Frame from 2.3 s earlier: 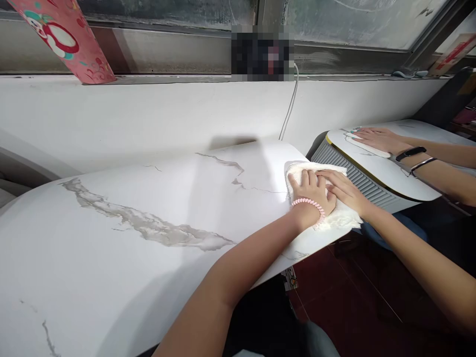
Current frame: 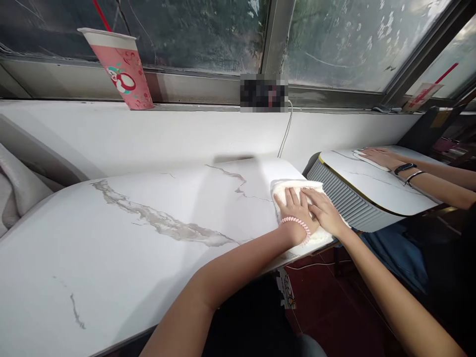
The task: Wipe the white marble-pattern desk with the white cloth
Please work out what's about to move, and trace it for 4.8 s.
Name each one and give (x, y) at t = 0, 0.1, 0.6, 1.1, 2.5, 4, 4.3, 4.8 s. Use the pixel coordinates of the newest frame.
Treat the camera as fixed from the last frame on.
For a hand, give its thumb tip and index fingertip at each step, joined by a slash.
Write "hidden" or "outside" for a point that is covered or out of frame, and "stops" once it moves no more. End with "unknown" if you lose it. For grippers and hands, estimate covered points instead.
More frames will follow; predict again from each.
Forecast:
white cloth: (303, 212) (304, 214) (245, 241) (213, 195) (209, 177) (135, 209) (143, 190) (142, 184)
left hand: (315, 213)/(300, 191) (312, 218)/(298, 195) (259, 239)/(249, 210) (217, 189)/(212, 175) (207, 170)/(201, 158) (131, 204)/(132, 188) (136, 179)/(139, 172) (136, 176)/(139, 167)
right hand: (308, 203)/(299, 192) (306, 208)/(297, 195) (249, 232)/(243, 210) (218, 186)/(215, 171) (206, 166)/(203, 158) (125, 198)/(131, 186) (130, 176)/(137, 171) (132, 172)/(138, 167)

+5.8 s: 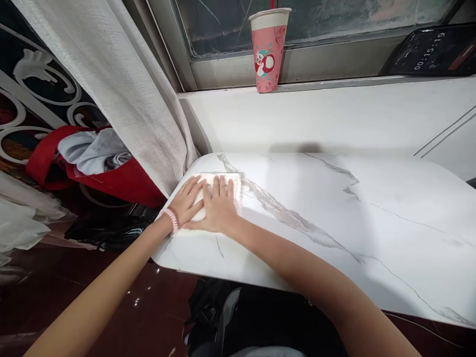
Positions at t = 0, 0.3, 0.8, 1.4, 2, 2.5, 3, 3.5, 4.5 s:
white cloth: (210, 202) (187, 231) (211, 181) (225, 160) (215, 176) (203, 225) (227, 247) (245, 187) (274, 165)
left hand: (203, 198)/(205, 181) (174, 224)/(177, 201) (207, 178)/(208, 164) (222, 154)/(224, 144) (214, 172)/(214, 158) (200, 220)/(196, 199) (225, 240)/(219, 211) (243, 182)/(242, 165) (273, 159)/(269, 147)
right hand: (183, 227)/(205, 182) (149, 262)/(177, 204) (188, 194)/(207, 165) (207, 163)/(222, 146) (196, 186)/(212, 161) (175, 256)/(193, 204) (206, 286)/(215, 221) (226, 199)/(239, 170) (262, 172)/(268, 153)

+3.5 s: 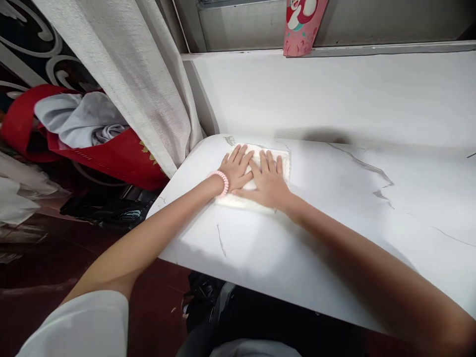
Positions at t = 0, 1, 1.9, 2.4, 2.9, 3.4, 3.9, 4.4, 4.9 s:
white cloth: (254, 178) (290, 155) (317, 273) (361, 253) (344, 180) (352, 163) (375, 190) (411, 266) outside
left hand: (253, 172)/(253, 152) (290, 148)/(286, 133) (318, 260)/(308, 219) (368, 243)/(353, 204) (344, 172)/(337, 152) (355, 153)/(344, 137) (384, 180)/(366, 159) (425, 257)/(394, 213) outside
right hand: (232, 191)/(249, 158) (276, 162)/(284, 141) (301, 314)/(311, 241) (343, 277)/(357, 220) (331, 190)/(335, 160) (347, 168)/(345, 144) (372, 205)/(370, 168) (411, 306)/(409, 234) outside

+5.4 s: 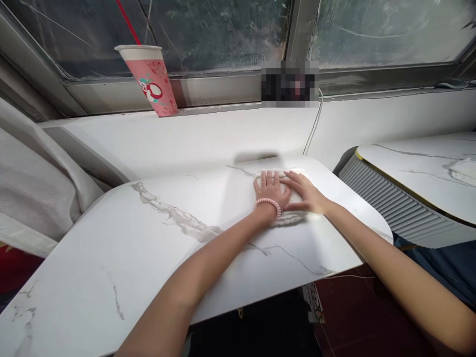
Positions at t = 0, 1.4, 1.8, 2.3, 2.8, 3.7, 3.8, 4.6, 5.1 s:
white cloth: (286, 198) (311, 202) (347, 227) (349, 223) (318, 188) (295, 166) (295, 168) (289, 200) (287, 238)
left hand: (287, 186)/(276, 174) (313, 190)/(299, 176) (351, 216)/(332, 195) (357, 210)/(339, 191) (320, 177)/(310, 167) (294, 157)/(289, 151) (293, 159)/(287, 152) (290, 187)/(281, 174) (292, 225)/(285, 202)
right hand: (282, 207)/(277, 180) (309, 213)/(303, 183) (349, 247)/(337, 207) (351, 236)/(342, 201) (317, 194)/(312, 171) (292, 170)/(291, 154) (290, 172)/(290, 155) (285, 208)/(284, 181) (281, 254)/(285, 213)

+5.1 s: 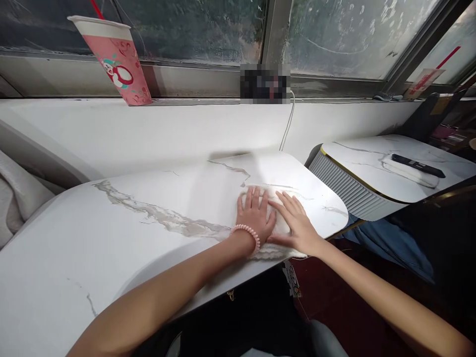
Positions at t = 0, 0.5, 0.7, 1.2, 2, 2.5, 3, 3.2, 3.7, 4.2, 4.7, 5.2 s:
white cloth: (270, 223) (236, 216) (232, 200) (227, 177) (219, 176) (219, 209) (212, 259) (193, 268) (181, 217) (175, 184) (158, 200) (92, 323)
left hand: (273, 212)/(266, 192) (240, 205)/(233, 189) (232, 189)/(226, 176) (227, 168)/(223, 160) (216, 166)/(212, 159) (218, 198)/(213, 184) (210, 247)/(206, 221) (188, 253)/(186, 227) (178, 208)/(176, 192) (171, 176)/(170, 165) (153, 192)/(152, 178) (87, 305)/(95, 265)
right hand: (266, 237)/(267, 202) (229, 234)/(232, 197) (221, 211)/(225, 184) (218, 183)/(222, 165) (208, 181)/(212, 164) (209, 221)/(214, 192) (197, 291)/(202, 236) (174, 307)/(181, 244) (162, 235)/(174, 201) (153, 192)/(168, 172) (135, 211)/(151, 185) outside/(78, 293)

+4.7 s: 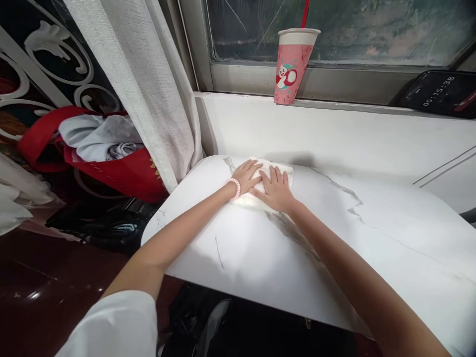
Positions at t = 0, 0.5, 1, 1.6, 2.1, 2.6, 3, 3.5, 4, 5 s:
white cloth: (262, 186) (221, 260) (204, 234) (226, 171) (224, 167) (206, 197) (196, 252) (215, 211) (256, 170) (269, 253)
left hand: (261, 178)/(261, 167) (219, 245)/(227, 219) (208, 218)/(217, 198) (225, 163)/(230, 153) (222, 159)/(226, 151) (202, 187)/(206, 175) (188, 236)/(193, 212) (214, 199)/(217, 184) (253, 161)/(254, 154) (266, 242)/(266, 213)
right hand: (249, 190)/(261, 172) (193, 294)/(217, 233) (176, 250)/(205, 209) (209, 173)/(227, 158) (208, 167)/(224, 154) (186, 208)/(203, 180) (172, 283)/(188, 227) (203, 223)/(212, 192) (247, 169)/(251, 158) (265, 275)/(262, 231)

